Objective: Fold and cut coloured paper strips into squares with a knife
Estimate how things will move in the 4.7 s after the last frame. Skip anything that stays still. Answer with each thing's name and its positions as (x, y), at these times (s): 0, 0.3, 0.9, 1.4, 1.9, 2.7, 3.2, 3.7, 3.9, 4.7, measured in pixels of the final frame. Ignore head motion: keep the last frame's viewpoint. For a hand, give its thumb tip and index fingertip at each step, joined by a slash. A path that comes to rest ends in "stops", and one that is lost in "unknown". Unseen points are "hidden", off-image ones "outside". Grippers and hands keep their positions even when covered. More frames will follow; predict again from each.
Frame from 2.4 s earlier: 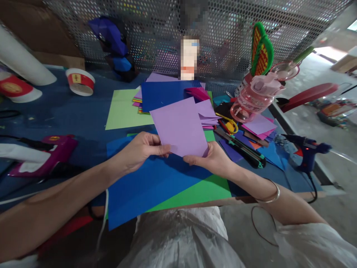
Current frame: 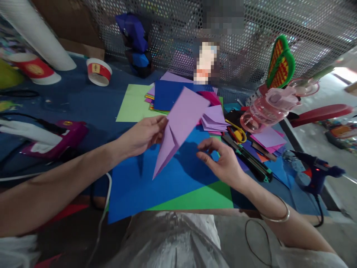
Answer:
folded lilac paper: (180, 125) (185, 183) (187, 179) (189, 171) (186, 161) (192, 151) (191, 151) (188, 151) (188, 151) (184, 151)
left hand: (179, 120)/(170, 128) (192, 152)/(186, 156) (171, 194)/(180, 174) (169, 175)/(180, 176) (174, 168)/(179, 165) (175, 156)/(181, 145) (172, 175)/(185, 172) (169, 182)/(186, 175) (171, 184)/(184, 176) (169, 187)/(174, 177)
right hand: (195, 155)/(197, 151) (196, 161)/(190, 152) (208, 176)/(198, 177) (210, 176)/(201, 177) (205, 168)/(203, 169) (203, 160)/(211, 167) (199, 159)/(205, 146) (185, 162)/(194, 160) (190, 161)/(195, 159) (206, 162)/(207, 158)

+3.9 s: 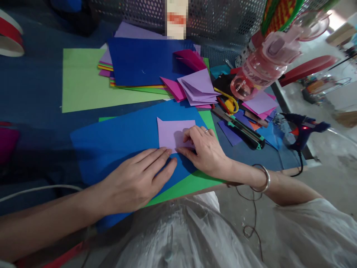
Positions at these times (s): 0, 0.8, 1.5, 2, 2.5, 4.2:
folded lilac paper: (175, 135) (170, 136) (163, 139) (163, 135) (160, 132) (171, 148)
left hand: (162, 176)/(175, 163) (160, 181)/(163, 168) (141, 184)/(153, 169) (135, 104)/(129, 96) (147, 114)/(146, 118) (162, 136)/(152, 155)
right hand: (179, 146)/(185, 142) (198, 143)/(198, 138) (173, 146)/(175, 145) (176, 135)/(177, 107) (191, 133)/(178, 143) (179, 150)/(176, 136)

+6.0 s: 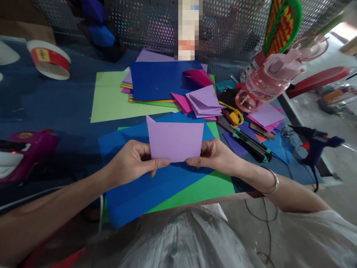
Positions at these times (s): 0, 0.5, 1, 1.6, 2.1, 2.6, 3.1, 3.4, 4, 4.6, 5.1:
folded lilac paper: (175, 141) (173, 129) (168, 141) (171, 158) (172, 145) (176, 133) (176, 141) (179, 148) (179, 153) (173, 156) (178, 152)
left hand: (171, 163)/(155, 176) (162, 151)/(155, 163) (162, 145)/(150, 115) (172, 150)/(165, 143) (175, 148)/(169, 130) (183, 155)/(174, 164) (178, 160)/(170, 167) (180, 156)/(178, 149) (184, 159)/(178, 151) (180, 163)/(176, 158) (172, 152)/(181, 136)
right hand: (185, 165)/(194, 166) (192, 143)/(194, 152) (190, 147)/(198, 157) (189, 147)/(195, 159) (187, 150)/(196, 150) (189, 152)/(194, 151) (191, 148)/(200, 159) (187, 155)/(202, 165) (185, 163)/(202, 173) (192, 163)/(191, 164) (190, 152)/(188, 128)

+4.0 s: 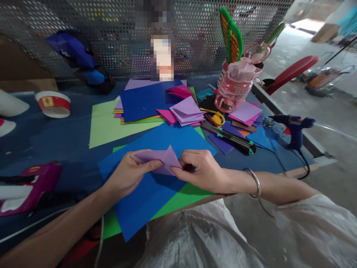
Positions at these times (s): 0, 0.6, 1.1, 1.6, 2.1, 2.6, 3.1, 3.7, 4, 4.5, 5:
folded lilac paper: (163, 160) (158, 163) (169, 160) (165, 163) (167, 163) (174, 162) (178, 168) (180, 167) (180, 171) (178, 172) (177, 174)
black and green utility knife: (233, 139) (233, 139) (233, 139) (233, 139) (233, 139) (227, 134) (217, 157) (214, 172) (212, 174) (209, 176) (208, 177)
left hand: (167, 164)/(164, 158) (163, 168)/(161, 164) (160, 160)/(163, 145) (172, 202)/(174, 182) (160, 211)/(170, 186) (171, 174)/(169, 159) (174, 166)/(178, 168) (176, 167)/(182, 161) (178, 173)/(195, 166) (178, 177)/(192, 163) (178, 176)/(194, 163)
right hand: (170, 168)/(187, 174) (174, 166)/(177, 168) (180, 158)/(175, 137) (175, 165)/(174, 139) (175, 169)/(178, 140) (227, 138)/(229, 130) (220, 164)/(218, 155) (224, 176)/(215, 167) (225, 179)/(207, 170) (221, 182)/(203, 173) (219, 184)/(202, 175)

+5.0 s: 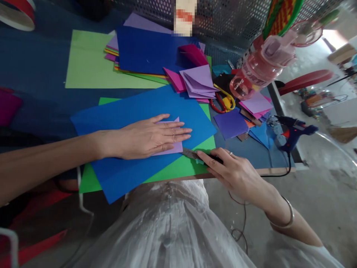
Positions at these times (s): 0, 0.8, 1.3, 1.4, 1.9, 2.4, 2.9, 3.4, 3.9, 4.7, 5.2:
folded lilac paper: (173, 146) (167, 145) (160, 147) (159, 147) (157, 150) (157, 145) stops
black and green utility knife: (204, 157) (195, 159) (194, 156) (194, 157) (191, 158) (187, 153) (184, 153) (179, 159) (172, 158) (167, 161) (161, 165)
large bright blue sheet: (141, 143) (136, 146) (137, 146) (135, 146) (128, 147) stops
left hand: (174, 149)/(194, 140) (175, 147)/(191, 135) (167, 147)/(186, 138) (168, 147)/(187, 139) (168, 145)/(184, 136) (168, 141)/(184, 130) stops
right hand: (214, 166)/(199, 154) (209, 168)/(193, 155) (210, 165)/(190, 152) (211, 166)/(191, 153) (210, 162)/(187, 152) (203, 158)/(185, 148) (202, 160)/(182, 150) (201, 162)/(179, 153) (194, 163)/(173, 154) (189, 164)/(169, 156) (181, 172)/(166, 161)

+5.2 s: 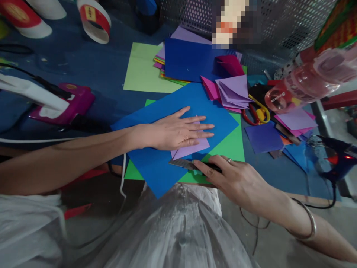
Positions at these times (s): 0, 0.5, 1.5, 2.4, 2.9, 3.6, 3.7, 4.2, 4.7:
folded lilac paper: (190, 147) (190, 140) (197, 122) (247, 89) stops
lilac paper square: hidden hidden (181, 144) (183, 136) (186, 134) (293, 118) (292, 119) (308, 121) (308, 121)
black and green utility knife: (197, 167) (253, 129) (276, 145) stops
large bright blue sheet: (170, 143) (170, 143) (170, 143) (170, 143) (170, 143) (170, 143) (170, 143) (167, 142) (165, 157)
left hand: (199, 144)/(215, 135) (200, 118)/(206, 108) (196, 121)/(187, 117) (190, 135)/(190, 115) (197, 116)/(195, 110) (196, 117)/(194, 112) (193, 118)/(193, 112) (183, 120)/(174, 84) (183, 135)/(194, 113)
right hand: (209, 177)/(196, 163) (258, 143)/(255, 128) (196, 131)/(198, 123) (195, 133)/(199, 118) (192, 135)/(194, 119) (307, 120)/(295, 119) (297, 119)/(288, 119) (237, 139)/(234, 116) (229, 167)/(224, 139)

